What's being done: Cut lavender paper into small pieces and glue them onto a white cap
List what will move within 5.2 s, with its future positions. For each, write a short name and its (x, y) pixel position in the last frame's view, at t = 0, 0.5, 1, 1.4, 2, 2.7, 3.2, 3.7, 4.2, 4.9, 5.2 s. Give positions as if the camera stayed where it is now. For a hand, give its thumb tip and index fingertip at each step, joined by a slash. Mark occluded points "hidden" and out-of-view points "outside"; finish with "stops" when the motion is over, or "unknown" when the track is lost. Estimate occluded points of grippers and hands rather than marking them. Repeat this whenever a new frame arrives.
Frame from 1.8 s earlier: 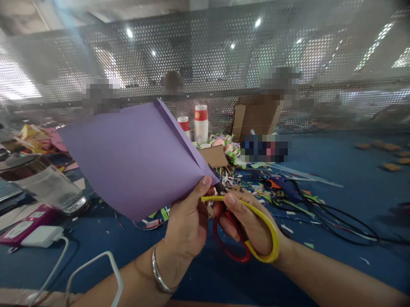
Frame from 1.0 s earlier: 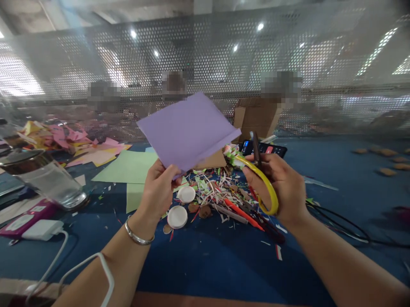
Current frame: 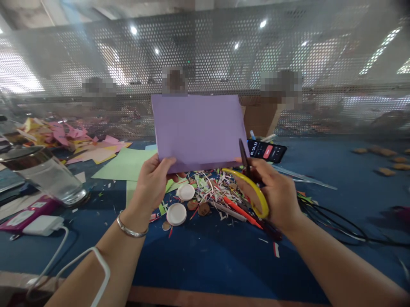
lavender paper sheet: (199, 133) (172, 125) (177, 133) (178, 135) (181, 139) (184, 141) (187, 144) (188, 145) (188, 146) (190, 148) (190, 149)
yellow and red handled scissors: (248, 180) (268, 161) (246, 182) (242, 185) (239, 187) (237, 188) (238, 190) (238, 188) (239, 188) (236, 191) (235, 191)
left hand: (179, 159)/(176, 162) (149, 152)/(145, 156) (151, 152)/(145, 157) (150, 153)/(143, 158) (152, 156)/(146, 159) (154, 157)/(148, 160) (156, 158)/(150, 161) (159, 159)/(151, 163) (161, 161)/(152, 164) stops
right hand: (234, 178)/(234, 161) (254, 168)/(263, 141) (232, 185)/(235, 165) (234, 182)/(232, 169) (235, 185)/(233, 174) (238, 186)/(233, 177) (241, 188)/(234, 181) (236, 186)/(235, 179) (235, 186)/(236, 181) stops

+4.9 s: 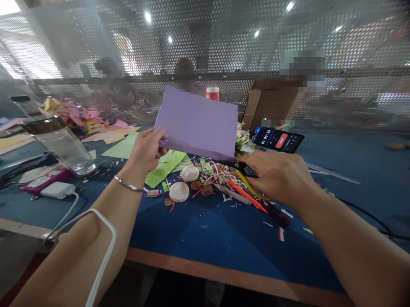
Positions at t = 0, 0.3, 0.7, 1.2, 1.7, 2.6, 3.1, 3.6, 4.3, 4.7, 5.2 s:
lavender paper sheet: (197, 125) (197, 126) (197, 127) (198, 126) (200, 126) (202, 122) (203, 118) (204, 120) (204, 122) (194, 115) (215, 110)
yellow and red handled scissors: (243, 172) (242, 173) (242, 173) (242, 174) (242, 174) (243, 173) (243, 172) (242, 174) (240, 172) (244, 168) (268, 154)
left hand: (167, 136)/(160, 138) (168, 137)/(160, 137) (167, 137)/(161, 139) (168, 138)/(162, 140) (169, 138)/(163, 139) (171, 137)/(164, 139) (171, 135)/(163, 139) (172, 137)/(166, 141) (174, 138)/(168, 140) (169, 134)/(165, 137) (195, 145)/(192, 139)
right hand: (245, 168)/(242, 163) (243, 169)/(241, 165) (242, 169)/(243, 166) (242, 169)/(243, 169) (242, 170)/(243, 168) (239, 169)/(243, 166) (237, 169)/(243, 164) (240, 171)/(245, 167) (240, 170)/(244, 167) (239, 166)/(243, 160) (248, 146)/(256, 155)

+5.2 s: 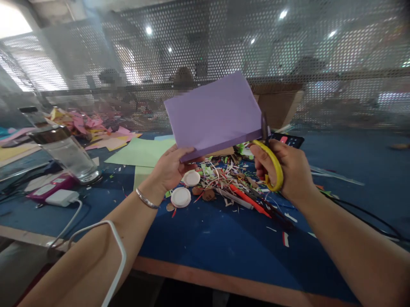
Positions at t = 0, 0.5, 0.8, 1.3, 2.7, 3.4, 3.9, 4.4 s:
lavender paper sheet: (215, 116) (223, 130) (225, 120) (227, 115) (183, 124) (182, 121) (200, 128) (203, 127)
yellow and red handled scissors: (268, 158) (271, 158) (262, 165) (267, 165) (238, 187) stops
left hand: (196, 150)/(193, 145) (220, 167)/(216, 159) (230, 165)/(225, 160) (234, 174)/(227, 198) (177, 132)/(167, 138) (178, 131)/(166, 138) (191, 138)/(182, 146) (193, 138)/(184, 145)
right hand: (248, 150)/(256, 158) (249, 148)/(257, 161) (235, 160)/(249, 166) (239, 156)/(253, 167) (216, 188)/(219, 188) (211, 190)/(214, 191) (214, 187)/(222, 193) (215, 183)/(223, 192)

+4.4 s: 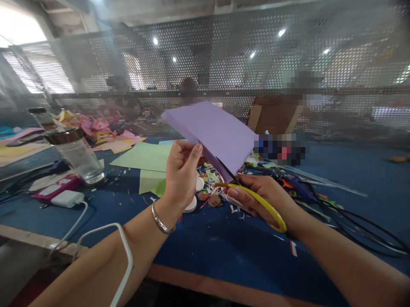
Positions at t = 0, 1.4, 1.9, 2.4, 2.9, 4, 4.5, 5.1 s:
lavender paper sheet: (215, 134) (216, 138) (217, 136) (218, 137) (218, 136) (221, 140) (225, 135) (231, 136)
left hand: (204, 144)/(195, 151) (211, 147)/(199, 155) (210, 148)/(198, 156) (211, 148)/(197, 156) (212, 151)/(198, 155) (211, 155)/(201, 145) (219, 157)/(209, 144) (220, 157)/(211, 143)
right hand: (224, 189)/(230, 198) (222, 193)/(228, 199) (223, 185)/(235, 200) (222, 189)/(236, 202) (222, 190)/(242, 204) (221, 191)/(235, 203) (224, 186)/(234, 201) (225, 186)/(238, 202)

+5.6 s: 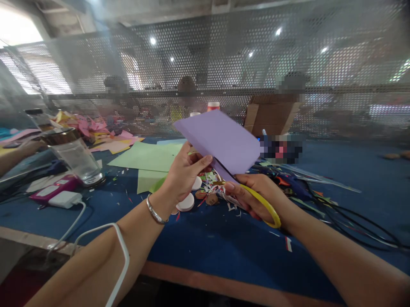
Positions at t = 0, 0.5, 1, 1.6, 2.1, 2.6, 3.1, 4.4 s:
lavender paper sheet: (221, 140) (220, 135) (218, 136) (219, 139) (221, 135) (228, 141) (221, 137) (232, 137)
left hand: (215, 156)/(205, 145) (216, 157)/(208, 143) (217, 156)/(209, 141) (219, 161)/(211, 149) (210, 149)/(210, 151) (211, 151)/(211, 154) (214, 154)/(213, 153) (223, 168)/(221, 166)
right hand: (220, 184)/(239, 200) (220, 181)/(233, 197) (220, 180)/(231, 197) (220, 184)/(235, 198) (219, 188)/(236, 200) (218, 187)/(227, 199) (219, 184)/(233, 200) (224, 191)/(221, 192)

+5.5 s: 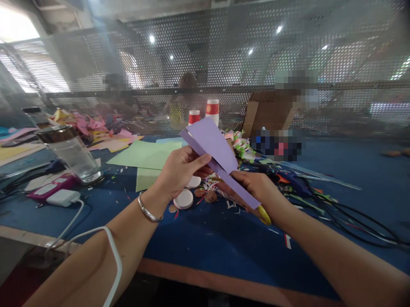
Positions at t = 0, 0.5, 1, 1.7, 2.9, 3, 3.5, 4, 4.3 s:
left hand: (215, 156)/(211, 157) (217, 156)/(210, 158) (218, 161)/(215, 161) (213, 154)/(208, 158) (211, 152)/(207, 155) (211, 152)/(206, 155) (218, 156)/(214, 156) (218, 157)/(218, 153) (215, 152)/(213, 149)

